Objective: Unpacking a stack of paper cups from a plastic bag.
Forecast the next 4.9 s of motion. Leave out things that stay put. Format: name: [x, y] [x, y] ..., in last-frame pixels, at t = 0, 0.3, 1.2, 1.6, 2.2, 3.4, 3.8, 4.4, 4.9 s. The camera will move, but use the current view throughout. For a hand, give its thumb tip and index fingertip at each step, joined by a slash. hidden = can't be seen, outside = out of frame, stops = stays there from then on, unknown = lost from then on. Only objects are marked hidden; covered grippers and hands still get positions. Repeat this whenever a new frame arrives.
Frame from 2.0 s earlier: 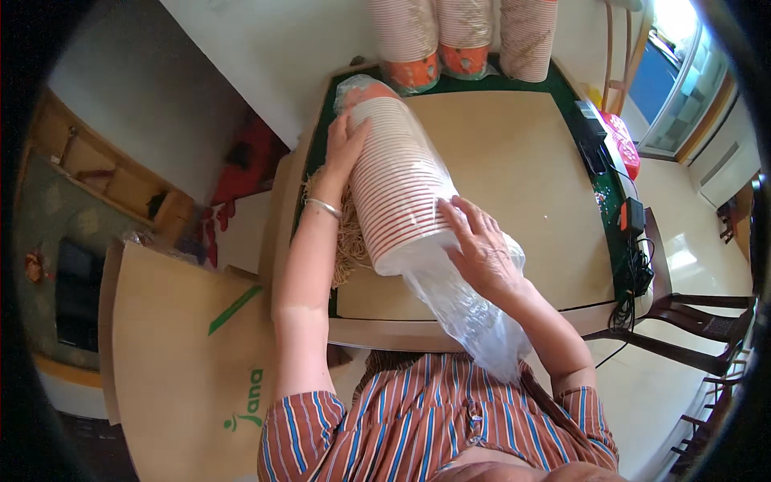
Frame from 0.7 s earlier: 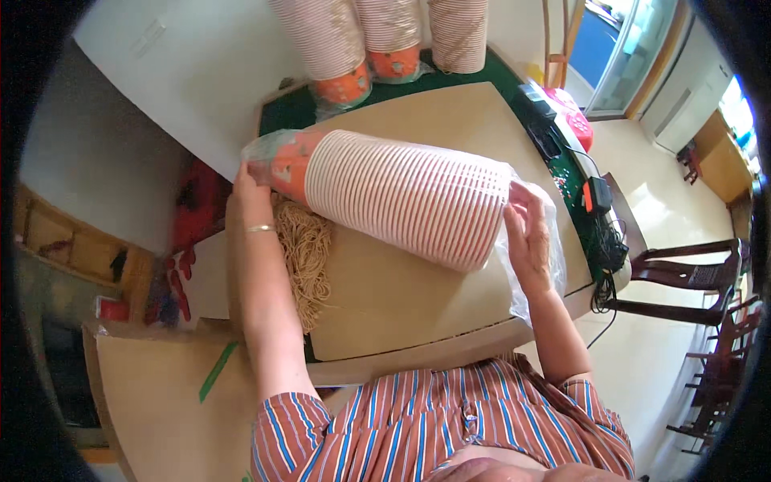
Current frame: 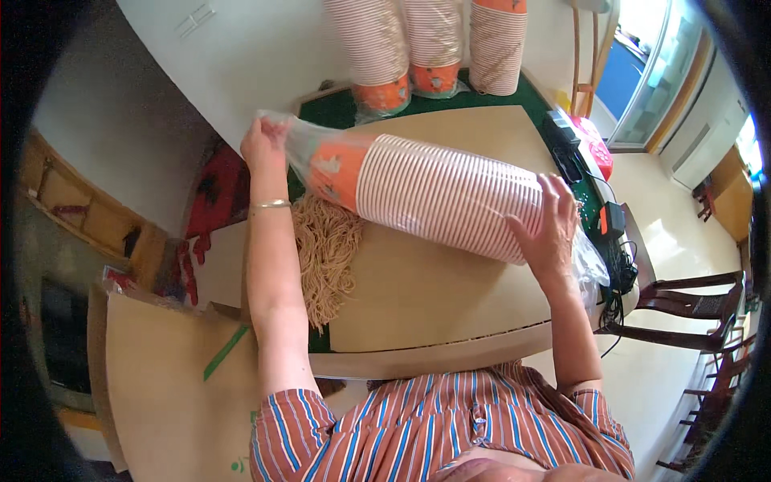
stack of orange paper cups: [428, 195] [434, 188] [442, 206] [432, 204] [446, 186] [470, 198] [482, 181] stops
clear plastic bag: [422, 193] [422, 184] [407, 190] [414, 195] [396, 177] [298, 196] [182, 137] [383, 146] [398, 113]
left hand: [253, 121]/[260, 120] [262, 95]/[272, 97] [247, 180]/[266, 178] [301, 162]/[299, 154] [257, 137]/[268, 128] [131, 137]/[142, 119] [92, 70]/[90, 66] [367, 144]/[366, 120] [411, 98]/[400, 80]
right hand: [511, 219]/[540, 177] [447, 224]/[450, 159] [454, 237]/[448, 181] [452, 256]/[436, 207] [426, 185]/[429, 131] [342, 226]/[332, 160] [286, 219]/[273, 204] [397, 67]/[394, 42] [412, 102]/[404, 85]

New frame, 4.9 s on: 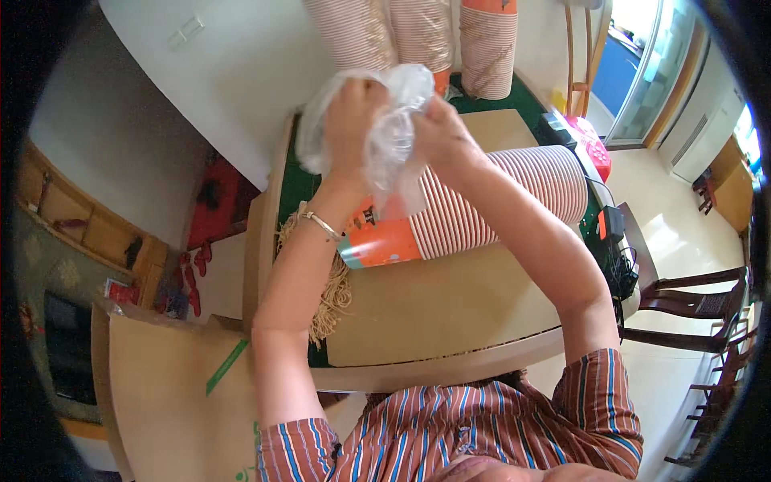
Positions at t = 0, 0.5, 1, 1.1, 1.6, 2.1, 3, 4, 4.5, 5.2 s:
stack of orange paper cups: [464, 207] [464, 207] [464, 207] [464, 207] [464, 207] [498, 180] [487, 202] [465, 212] [468, 207] [451, 156]
clear plastic bag: [385, 130] [464, 100] [438, 88] [423, 68] [407, 98] [407, 103] [410, 95] [413, 104] stops
left hand: [400, 112]/[388, 94] [400, 95]/[401, 87] [425, 81]/[414, 64] [412, 68]/[404, 49] [405, 110]/[409, 104] [396, 118]/[400, 109] [410, 123]/[410, 106] [374, 118]/[372, 110] [389, 282]/[351, 227] [383, 237]/[328, 203]
right hand: [400, 117]/[392, 99] [486, 78]/[480, 66] [453, 111]/[441, 89] [464, 111]/[449, 82] [496, 163]/[490, 155] [490, 164]/[484, 163] [492, 160]/[492, 167] [548, 128]/[557, 134] [561, 151]/[555, 137] [521, 79]/[507, 46]

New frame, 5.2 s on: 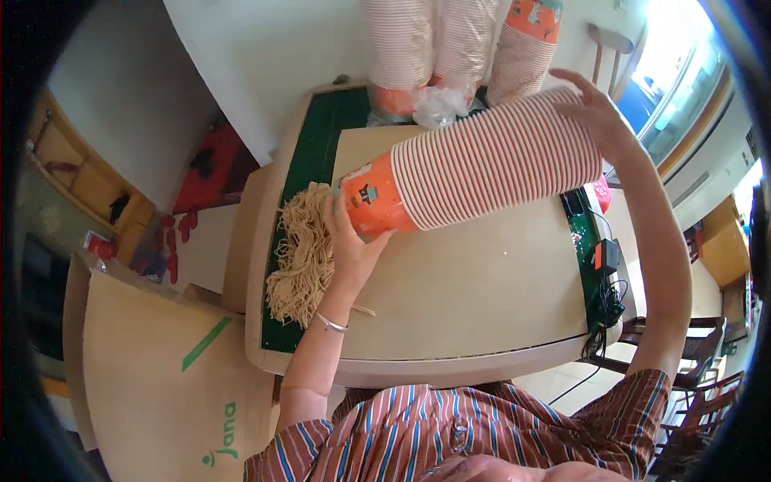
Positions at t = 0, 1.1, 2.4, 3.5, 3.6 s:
stack of orange paper cups: [472, 164] [370, 78] [364, 94] [318, 86] [317, 86]
single orange paper cup: hidden hidden [507, 58] [440, 219] [439, 217]
left hand: [391, 231]/[343, 187] [374, 124]/[299, 92] [395, 191]/[415, 169] [338, 167]/[349, 152] [339, 167]/[347, 154]
right hand: [557, 107]/[548, 73] [314, 37]/[324, 0] [501, 73]/[504, 39] [426, 269]/[440, 258] [425, 267]/[438, 256]

